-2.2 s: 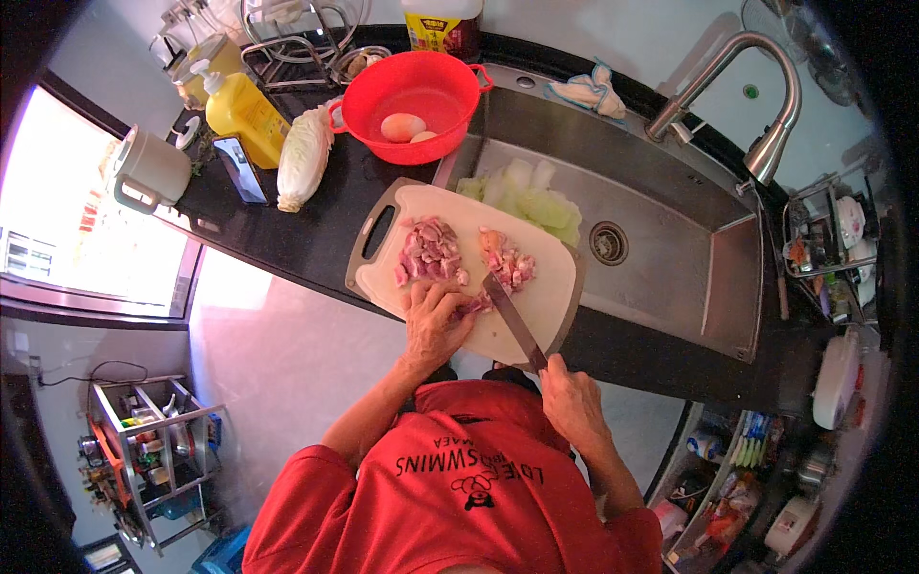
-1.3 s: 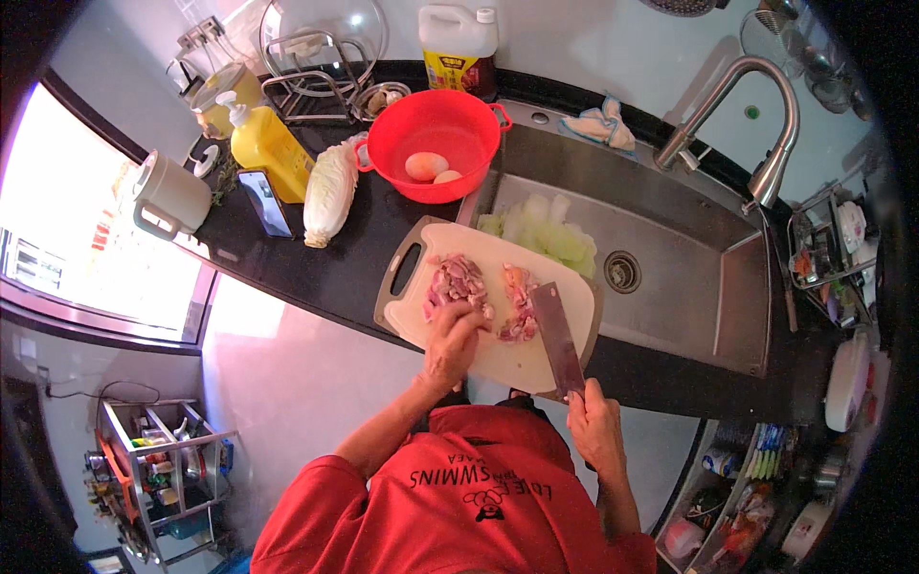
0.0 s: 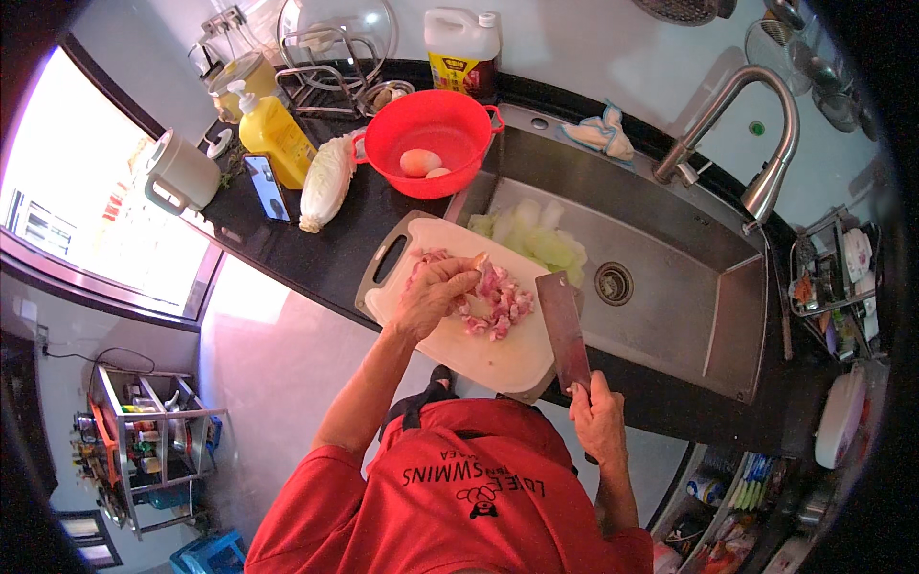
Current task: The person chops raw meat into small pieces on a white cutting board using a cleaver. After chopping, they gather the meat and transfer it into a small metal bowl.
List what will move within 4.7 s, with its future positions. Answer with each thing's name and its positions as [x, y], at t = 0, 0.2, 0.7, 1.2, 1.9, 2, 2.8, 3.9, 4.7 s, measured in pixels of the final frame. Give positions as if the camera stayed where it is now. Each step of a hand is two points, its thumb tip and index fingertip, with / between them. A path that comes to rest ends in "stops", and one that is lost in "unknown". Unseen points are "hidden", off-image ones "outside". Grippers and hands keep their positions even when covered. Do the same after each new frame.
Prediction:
steel cleaver with black handle: [564, 333] [560, 333] [557, 337] [557, 345] [535, 342] [535, 342] [520, 357] [548, 350] [532, 350]
left hand: [475, 275]/[483, 275] [464, 276]/[477, 276] [452, 288]/[448, 266] [474, 332]/[472, 322] [459, 325]/[463, 313] [458, 325]/[462, 316] [457, 334]/[455, 327] [471, 357]/[467, 335] [469, 331]/[465, 328]
right hand: [578, 386]/[584, 393] [574, 386]/[581, 395] [563, 392]/[572, 400] [567, 399]/[573, 407] [558, 392]/[570, 395] [559, 391]/[569, 395] [548, 402]/[561, 403] [565, 404]/[573, 409] [556, 401]/[565, 402]

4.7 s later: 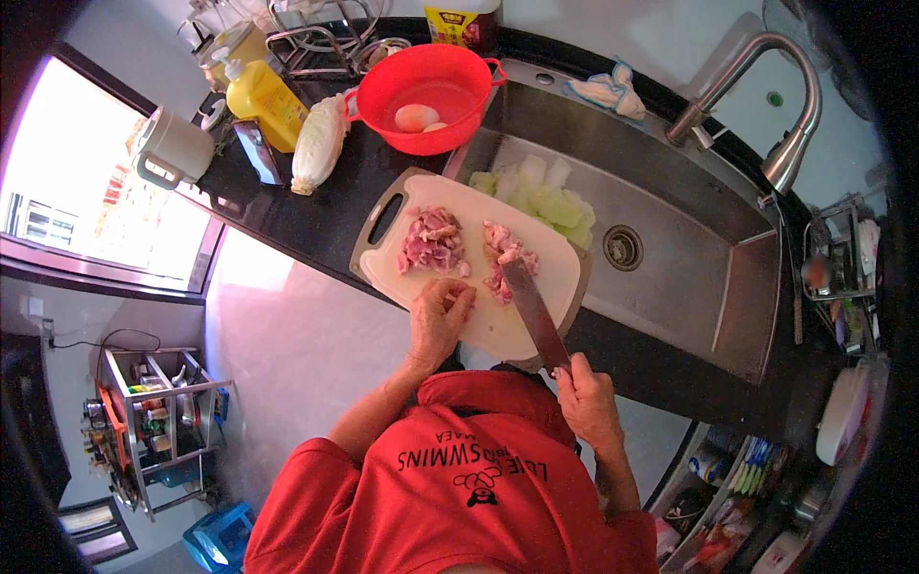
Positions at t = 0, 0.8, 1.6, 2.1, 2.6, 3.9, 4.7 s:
steel cleaver with black handle: [536, 316] [561, 300] [563, 307] [555, 310] [574, 321] [560, 311] [562, 315]
left hand: [469, 294]/[465, 291] [443, 247]/[441, 235] [461, 250]/[465, 243] [437, 232]/[440, 223] [502, 283]/[500, 268] [448, 263]/[447, 253] [472, 295]/[476, 287]
right hand: [560, 371]/[569, 373] [576, 357]/[586, 363] [574, 367]/[581, 375] [566, 370]/[576, 376] [580, 377]/[585, 385] [573, 369]/[581, 376] [571, 373]/[579, 380]

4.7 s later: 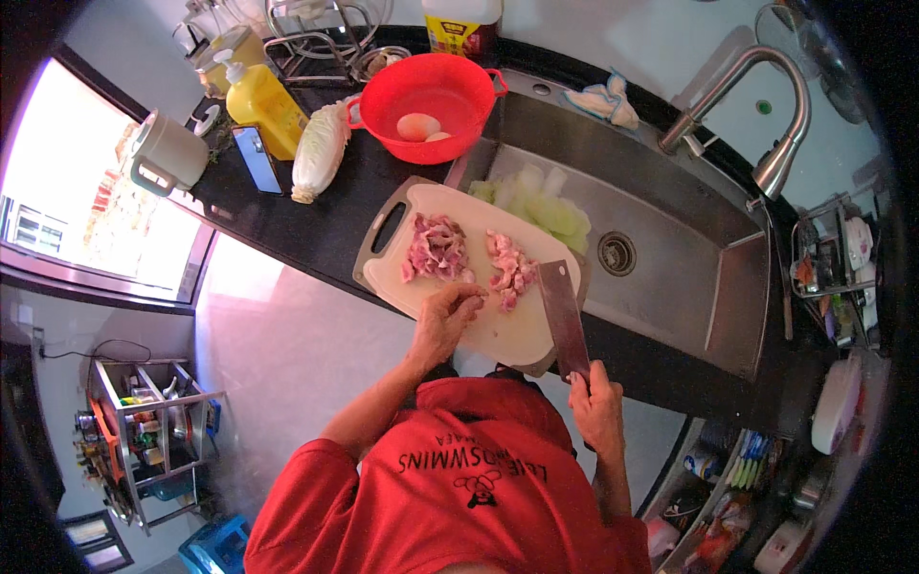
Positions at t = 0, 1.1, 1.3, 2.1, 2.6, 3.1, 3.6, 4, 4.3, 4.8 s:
steel cleaver with black handle: [564, 320] [576, 328] [572, 323] [571, 323] [568, 324] [566, 320] [573, 316] [571, 279] [564, 274] [572, 265]
pile of pale fatty meat pieces: [508, 268] [510, 267] [504, 263] [509, 272] [515, 276] [516, 272] [516, 272] [523, 272] [532, 279] [528, 279]
left hand: [477, 301]/[480, 294] [497, 260]/[496, 244] [482, 242]/[483, 236] [503, 275]/[507, 255] [527, 273]/[529, 251] [486, 306]/[481, 295] [494, 303]/[498, 293] [503, 292]/[496, 250] [514, 269]/[502, 230] [523, 294]/[511, 251]
right hand: [575, 375]/[582, 381] [578, 382]/[588, 389] [580, 378]/[589, 385] [580, 378]/[588, 385] [578, 378]/[586, 385] [576, 374]/[585, 382] [584, 369]/[592, 375] [585, 333]/[594, 334] [578, 327]/[588, 326] [586, 317]/[597, 322]

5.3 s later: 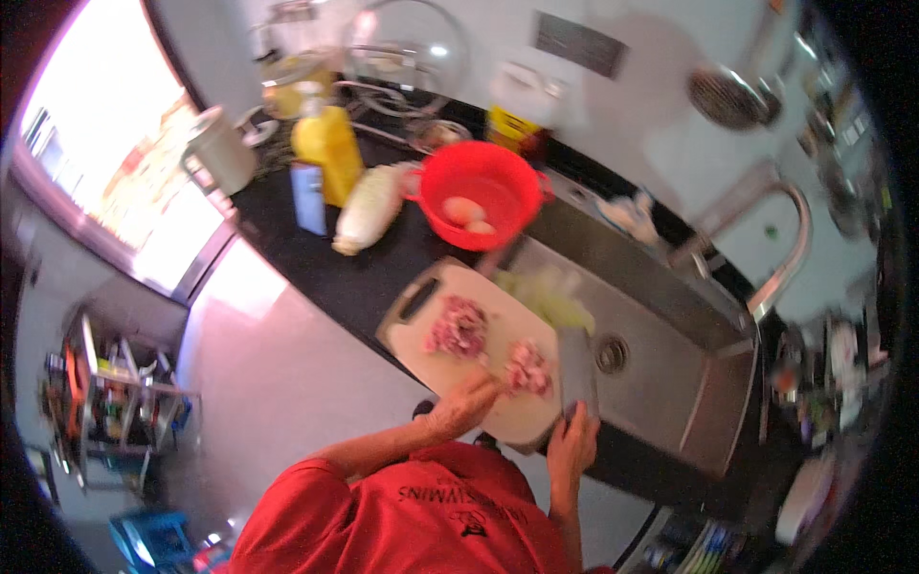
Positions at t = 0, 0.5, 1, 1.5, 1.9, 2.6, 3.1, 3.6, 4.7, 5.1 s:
steel cleaver with black handle: [577, 376] [572, 384] [571, 388] [565, 391] [562, 386] [561, 396] stops
left hand: [496, 401]/[507, 391] [491, 408]/[493, 390] [487, 406]/[491, 390] [488, 416]/[491, 399] [493, 411]/[491, 405] [492, 407]/[488, 401] [472, 379]/[469, 373] [593, 448]/[586, 453] [681, 439]/[680, 430] [692, 443]/[690, 439]
right hand: [561, 421]/[583, 403] [549, 435]/[570, 413] [541, 444]/[551, 422] [562, 431]/[580, 412] [552, 429]/[562, 411] [553, 482]/[563, 468] [589, 565]/[600, 559] outside [768, 463]/[776, 457] [771, 452]/[777, 446]

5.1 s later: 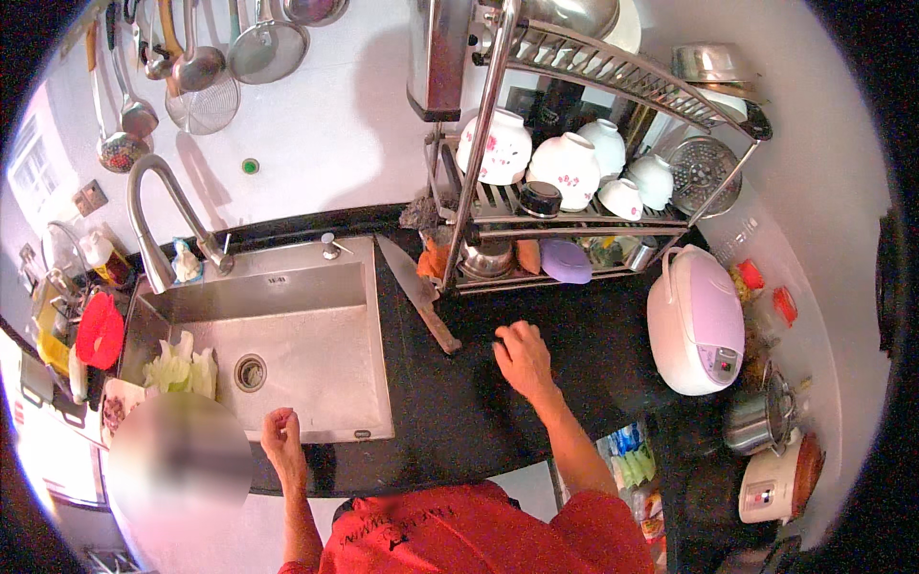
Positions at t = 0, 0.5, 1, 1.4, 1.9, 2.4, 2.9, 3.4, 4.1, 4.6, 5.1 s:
white bowl with pink flowers: [566, 168] [566, 168] [556, 165] [556, 164] [606, 152] [528, 368] [483, 382] [556, 343] [516, 278] [475, 251] [477, 256]
left hand: [293, 416]/[291, 413] [291, 416]/[290, 415] [311, 417]/[309, 418] [320, 419]/[317, 415] [312, 409]/[296, 392] [313, 413]/[311, 404] [293, 440]/[288, 432] [312, 420]/[307, 410] [316, 421]/[313, 411] [306, 429]/[303, 420] [315, 415]/[312, 408]
right hand: [496, 344]/[502, 331] [586, 205]/[597, 172] [566, 192]/[558, 143] [568, 188]/[559, 146] [615, 193]/[630, 141] [554, 387]/[551, 354] [511, 395]/[508, 368] [560, 370]/[573, 331] [528, 304]/[525, 273] [490, 263]/[479, 233] [492, 260]/[486, 237]

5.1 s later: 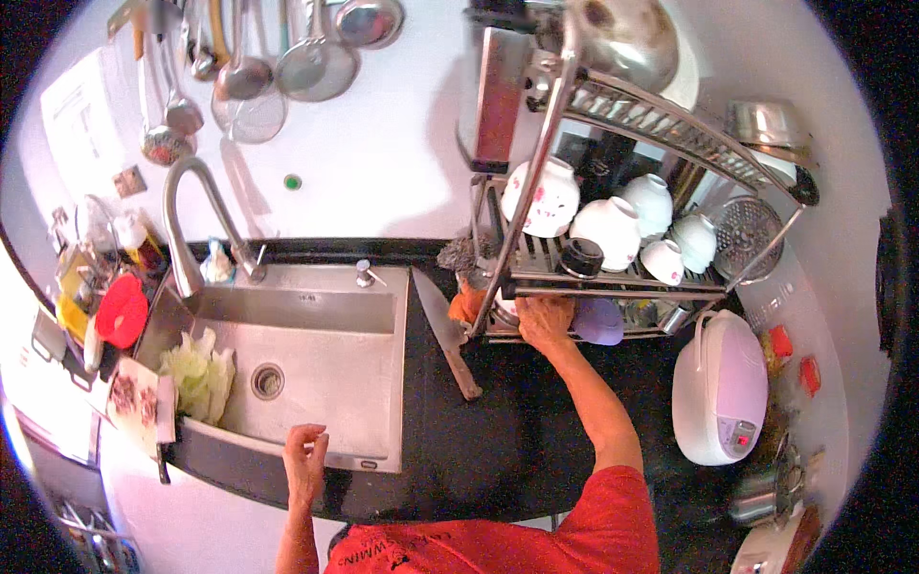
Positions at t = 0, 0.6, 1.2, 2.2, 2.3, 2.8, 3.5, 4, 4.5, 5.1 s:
small steel bowl: hidden hidden hidden hidden hidden [578, 391] [225, 489] [117, 464] [108, 382] [96, 374]
left hand: [324, 437]/[322, 430] [337, 431]/[333, 423] [327, 436]/[324, 428] [341, 428]/[338, 418] [341, 423]/[337, 413] [346, 415]/[347, 419] [213, 481]/[204, 456] [126, 481]/[127, 473] [108, 397]/[110, 398] [126, 410]/[109, 381]
right hand: [524, 309]/[521, 285] [569, 297]/[577, 288] [573, 293]/[584, 285] [579, 297]/[595, 293] [585, 291]/[604, 286] [582, 410]/[600, 385] [256, 461]/[241, 469] [192, 466]/[192, 443] [186, 461]/[188, 440] [188, 459]/[184, 438]

